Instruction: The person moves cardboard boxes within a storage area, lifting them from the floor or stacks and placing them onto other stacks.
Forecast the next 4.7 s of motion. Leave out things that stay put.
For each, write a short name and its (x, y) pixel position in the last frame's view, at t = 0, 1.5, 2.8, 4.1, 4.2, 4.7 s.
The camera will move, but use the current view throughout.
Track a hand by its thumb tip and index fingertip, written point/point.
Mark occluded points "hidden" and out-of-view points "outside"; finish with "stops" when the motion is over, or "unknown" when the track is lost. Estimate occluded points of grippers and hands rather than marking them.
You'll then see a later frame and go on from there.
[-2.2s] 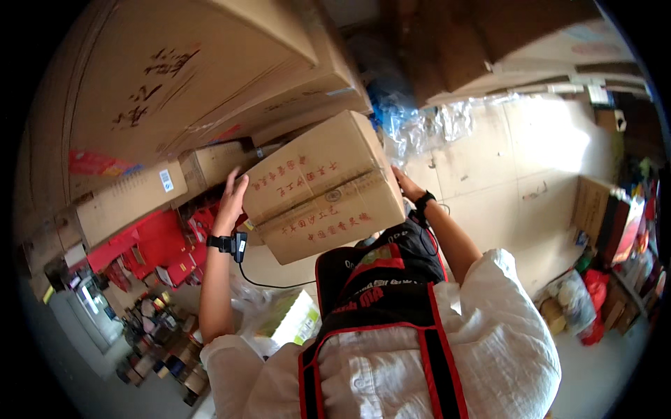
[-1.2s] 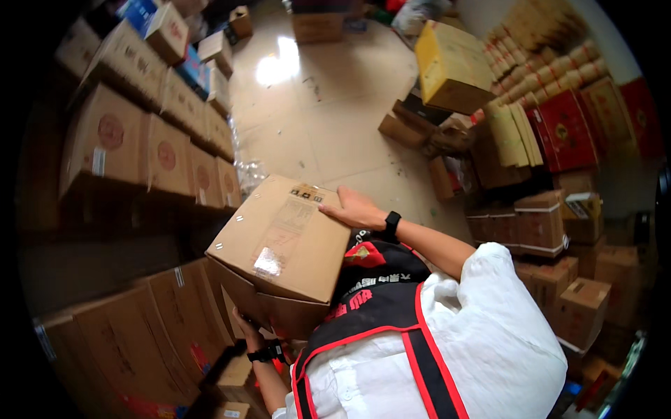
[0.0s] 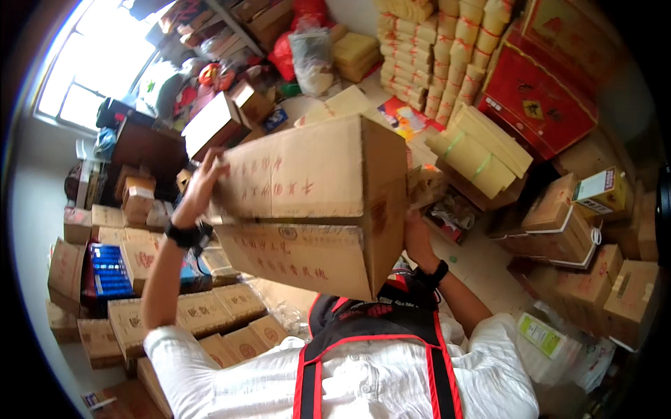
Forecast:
cardboard box with red lettering: (311, 204) (348, 142) (344, 115) stops
left hand: (223, 177)/(225, 165) (280, 129)/(271, 110) (383, 378)/(382, 381) (391, 409)/(394, 409) (399, 410)/(402, 410) (401, 413)/(403, 414)
right hand: (404, 214)/(405, 218) (379, 214)/(375, 225) (345, 311)/(344, 306) (307, 371)/(306, 368) (307, 373)/(306, 370) (315, 383)/(315, 379)

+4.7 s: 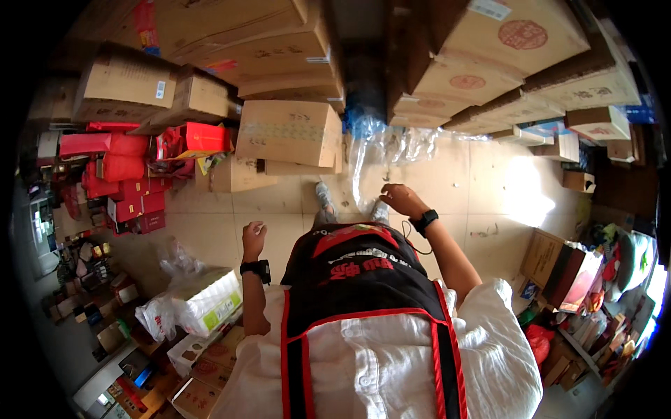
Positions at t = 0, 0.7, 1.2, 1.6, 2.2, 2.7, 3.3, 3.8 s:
cardboard box with green-patterned tape: (288, 133) (288, 133) (290, 139) (307, 157) (306, 162) (306, 157) (381, 178) (413, 158)
left hand: (264, 227)/(260, 223) (252, 162)/(246, 161) (259, 155)/(245, 154) (281, 183)/(267, 191) (259, 150)/(253, 154) (245, 146)/(251, 151) (317, 138)/(318, 141) (376, 110)/(377, 116)
right hand: (381, 196)/(383, 192) (333, 163)/(339, 160) (346, 168)/(350, 163) (360, 159)/(361, 152) (367, 161)/(369, 165) (355, 146)/(349, 152) (431, 187)/(428, 190) (454, 169)/(451, 173)

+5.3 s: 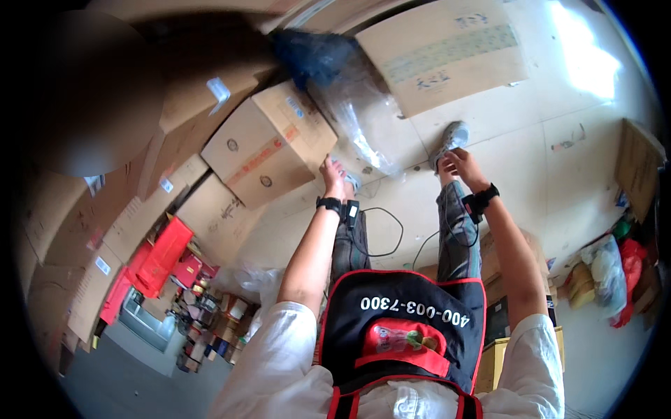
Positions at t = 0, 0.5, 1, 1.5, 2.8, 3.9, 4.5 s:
cardboard box with round logos and red-printed tape: (268, 145) (268, 145) (281, 155) (271, 171) (275, 173) (309, 174) (340, 211)
left hand: (326, 154)/(332, 158) (261, 204)/(268, 204) (256, 190)/(251, 190) (241, 220)/(247, 215) (251, 232)/(257, 232) (294, 247)/(306, 248) (331, 277)/(341, 277)
right hand: (449, 152)/(444, 156) (337, 159)/(342, 161) (303, 163)/(303, 153) (282, 157)/(288, 154) (241, 144)/(241, 140) (316, 181)/(320, 175) (341, 242)/(344, 236)

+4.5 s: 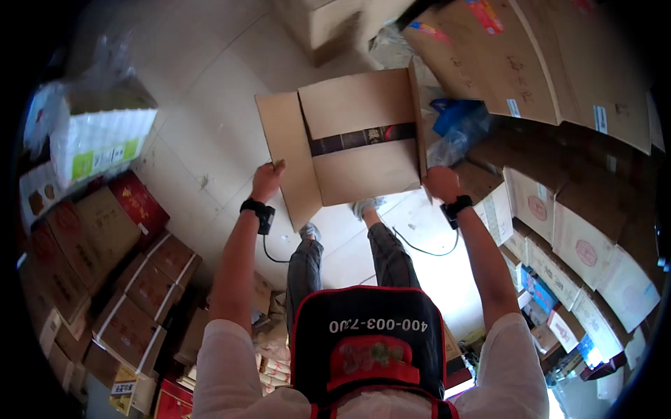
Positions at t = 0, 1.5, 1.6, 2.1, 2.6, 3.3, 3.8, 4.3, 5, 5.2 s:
cardboard box with round logos and red-printed tape: (356, 138) (214, 241) (213, 221) stops
clear plastic sheet: (456, 145) (456, 145) (456, 145) (456, 145) (456, 145) (401, 152) (404, 156) (408, 167) (416, 174) (417, 175)
strip of clear tape: hidden (282, 181) (282, 181) (282, 181) (282, 181) (343, 177) (348, 176) (347, 176) (343, 170) (346, 175)
left hand: (285, 161)/(278, 173) (223, 284)/(220, 284) (229, 279)/(223, 280) (269, 240)/(266, 236) (329, 166)/(328, 166) (356, 169)/(351, 173) (357, 167)/(354, 169) stops
right hand: (426, 179)/(431, 180) (286, 248)/(292, 245) (313, 241)/(318, 239) (371, 215)/(370, 221) (350, 172)/(349, 179) (379, 190)/(377, 189) (389, 197)/(388, 196) (411, 202)/(409, 201) (435, 204)/(433, 204) (442, 206)/(440, 207)

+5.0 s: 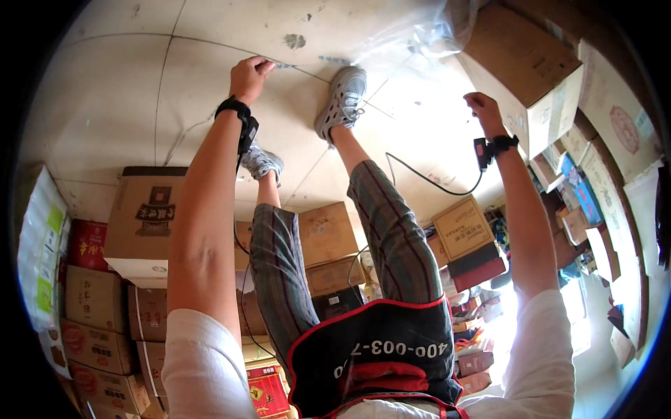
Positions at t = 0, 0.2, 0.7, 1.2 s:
clear plastic sheet: (419, 47) (424, 46) (436, 50) outside
strip of clear tape: (279, 66) (288, 71) (171, 106) (142, 135)
left hand: (276, 64)/(271, 66) (283, 67)/(278, 72) (168, 123)/(171, 117) (118, 190)/(112, 181)
right hand: (466, 100)/(462, 98) (478, 105)/(475, 105) (493, 106)/(495, 76) unknown

